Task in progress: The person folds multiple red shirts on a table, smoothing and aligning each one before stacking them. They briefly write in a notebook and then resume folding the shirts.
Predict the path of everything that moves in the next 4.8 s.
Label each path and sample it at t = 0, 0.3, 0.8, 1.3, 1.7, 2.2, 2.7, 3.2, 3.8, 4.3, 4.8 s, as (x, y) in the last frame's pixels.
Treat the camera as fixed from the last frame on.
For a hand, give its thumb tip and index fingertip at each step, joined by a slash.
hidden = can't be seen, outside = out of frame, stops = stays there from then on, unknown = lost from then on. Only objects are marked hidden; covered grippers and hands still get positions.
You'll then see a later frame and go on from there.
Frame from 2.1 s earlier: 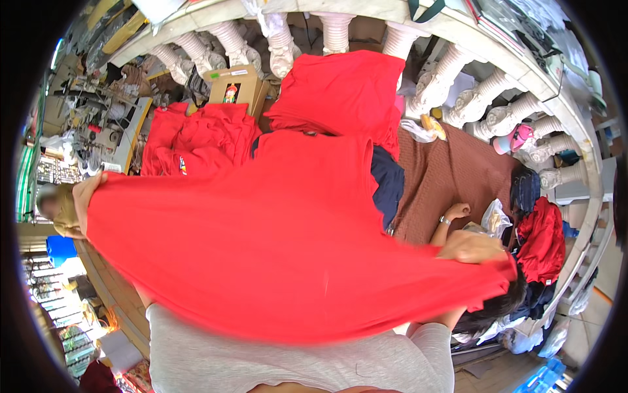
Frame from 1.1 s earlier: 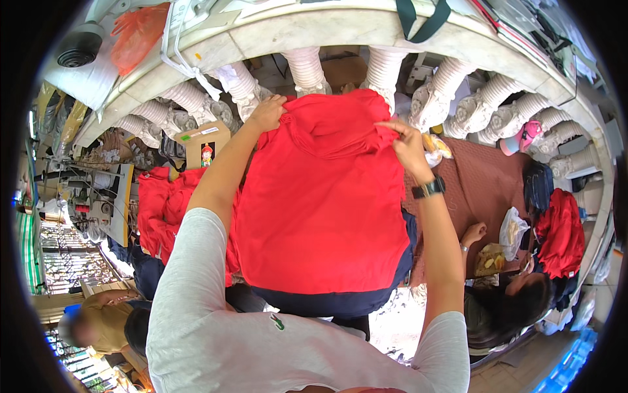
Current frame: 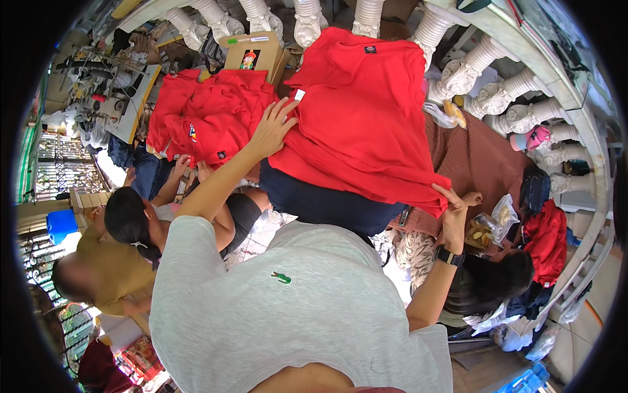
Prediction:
bunch of red shirts: (353, 152) (355, 152) (379, 132) (399, 135) (361, 175) (371, 161) (349, 195) (344, 188) (340, 186) (346, 181) (351, 178)
left hand: (283, 136)/(293, 125) (282, 125)/(294, 116) (201, 97)/(222, 70) unknown
right hand: (437, 202)/(436, 185) (451, 190)/(448, 173) (549, 147)/(556, 133) unknown

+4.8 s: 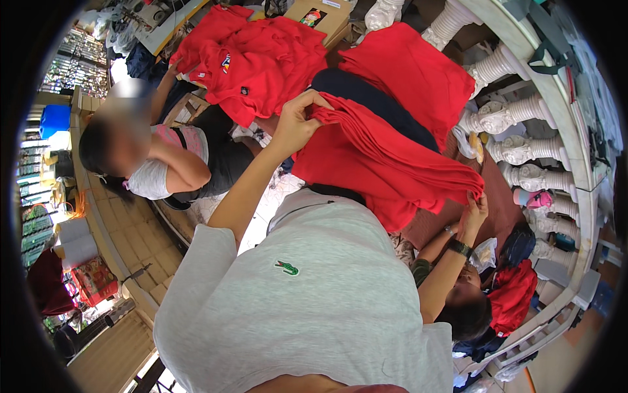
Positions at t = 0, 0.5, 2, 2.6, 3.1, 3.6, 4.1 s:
bunch of red shirts: (378, 162) (388, 153) (391, 110) (388, 119) (381, 126) (382, 129) (399, 122)
left hand: (328, 120)/(330, 110) (276, 80)/(275, 72) (346, 15)/(365, 9) (387, 47)/(388, 46) (388, 58)/(389, 58) (385, 65)/(390, 64) (336, 27)/(349, 19)
right hand: (470, 193)/(474, 188) (482, 201)/(490, 203) (464, 91)/(469, 92) (432, 150)/(437, 133) (424, 155)/(430, 139) (421, 152)/(426, 139) (447, 150)/(456, 141)

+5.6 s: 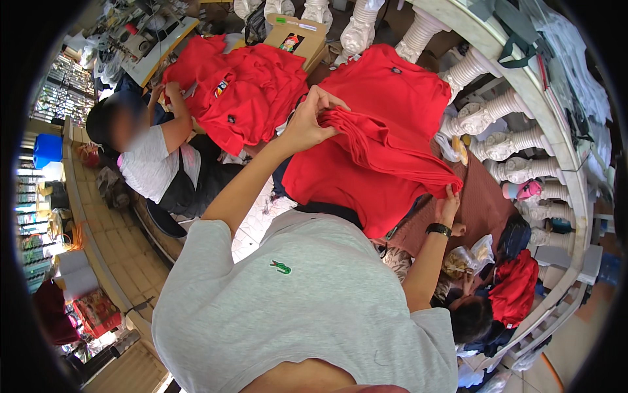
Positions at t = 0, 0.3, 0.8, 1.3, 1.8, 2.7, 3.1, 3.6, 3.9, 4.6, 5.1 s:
bunch of red shirts: (368, 167) (369, 167) (369, 147) (390, 247) (414, 153) (369, 131) (358, 145) (359, 150) (360, 162) (395, 110) (369, 178)
left hand: (344, 131)/(327, 105) (349, 129)/(330, 107) (292, 92)/(311, 82) (105, 115)/(80, 104) (218, 33)/(230, 6) (359, 60)/(364, 60) (363, 87)/(368, 87) (346, 69)/(354, 69) (381, 106)/(384, 105) (272, 21)/(287, 6) (243, 163)/(246, 147)
right hand: (449, 184)/(451, 178) (449, 185)/(451, 179) (466, 184)/(473, 177) (505, 298)/(501, 286) (511, 181)/(518, 170) (441, 138)/(435, 116) (404, 177)/(402, 155) (393, 190)/(393, 175) (382, 190)/(382, 178) (507, 163)/(513, 156) (500, 179)/(503, 172)

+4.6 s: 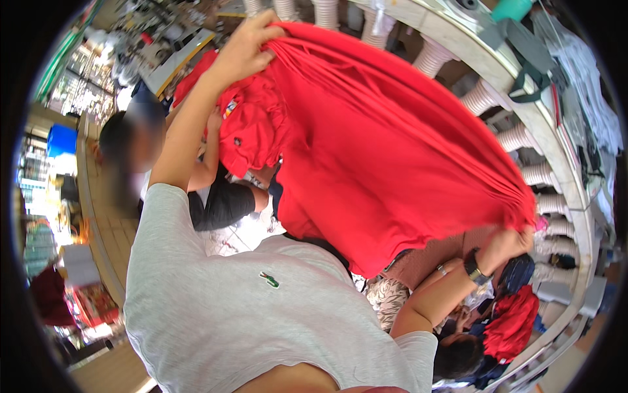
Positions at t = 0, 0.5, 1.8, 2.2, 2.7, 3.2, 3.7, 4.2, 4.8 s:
bunch of red shirts: (388, 157) (355, 226) (367, 212) (368, 218) (365, 218) (367, 219) (362, 213) (343, 281) (372, 180)
left hand: (269, 54)/(284, 38) (235, 199)/(239, 184) (311, 179)/(304, 165) (315, 187)/(305, 168) (313, 188)/(307, 167) (313, 183)/(303, 169) (309, 176)/(307, 159) (120, 165)/(100, 160) (321, 94)/(342, 84)
right hand: (508, 212)/(515, 206) (499, 228)/(503, 221) (459, 219)/(463, 213) (456, 225)/(459, 218) (455, 227)/(459, 218) (454, 227)/(459, 219) (452, 229)/(458, 220) (472, 355)/(469, 348) (463, 167)/(465, 156)

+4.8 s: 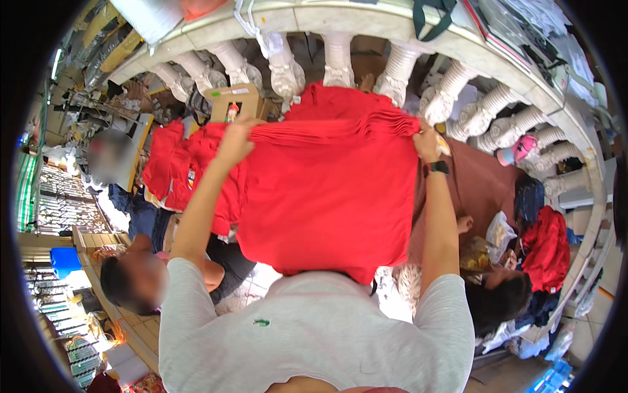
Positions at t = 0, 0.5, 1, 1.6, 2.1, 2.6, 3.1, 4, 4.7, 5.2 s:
bunch of red shirts: (329, 192) (323, 192) (327, 201) (331, 184) (337, 242) (319, 333) (354, 327) (328, 194) (329, 187) (332, 190)
left hand: (245, 139)/(259, 121) (280, 121)/(289, 114) (294, 127)/(317, 112) (249, 130)/(260, 114) (213, 260)/(212, 244) (151, 320)/(142, 323) (137, 313)/(126, 304) (283, 115)/(290, 108) (285, 108)/(288, 100) (296, 114)/(301, 111)
right hand: (416, 132)/(412, 121) (385, 128)/(385, 123) (386, 155)/(379, 139) (410, 162)/(410, 149) (452, 234)/(452, 218) (485, 292)/(492, 261) (501, 299)/(489, 281) (393, 138)/(393, 133) (393, 148)/(396, 142) (395, 142)/(393, 137)

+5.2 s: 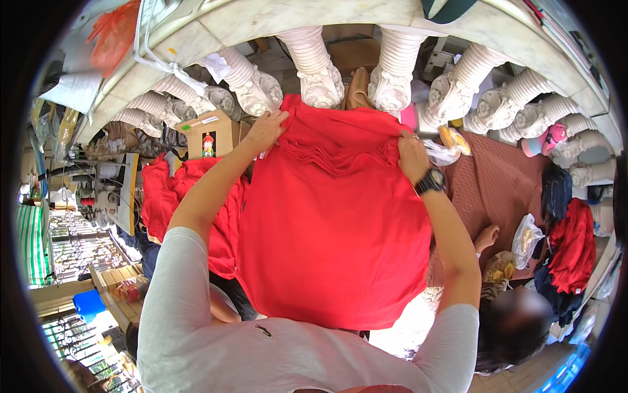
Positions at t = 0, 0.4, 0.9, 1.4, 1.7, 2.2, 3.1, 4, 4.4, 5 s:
bunch of red shirts: (334, 226) (331, 237) (311, 329) (325, 346) (316, 371) (335, 311) (318, 320) (304, 331) stops
left hand: (277, 136)/(282, 130) (298, 145)/(299, 140) (195, 317)/(193, 298) (254, 373)/(250, 360) (233, 380)/(221, 373) (259, 352)/(244, 348) (295, 307)/(288, 276) (283, 320)/(281, 313) (287, 325)/(291, 320) (298, 328)/(295, 319)
right hand: (404, 155)/(402, 149) (399, 226)/(396, 219) (474, 319)/(504, 299) (477, 287)/(479, 274) (504, 301)/(511, 286) (485, 210)/(495, 190) (344, 327)/(328, 330) (334, 324)/(317, 328) (331, 317)/(316, 317) (329, 318)/(319, 320)

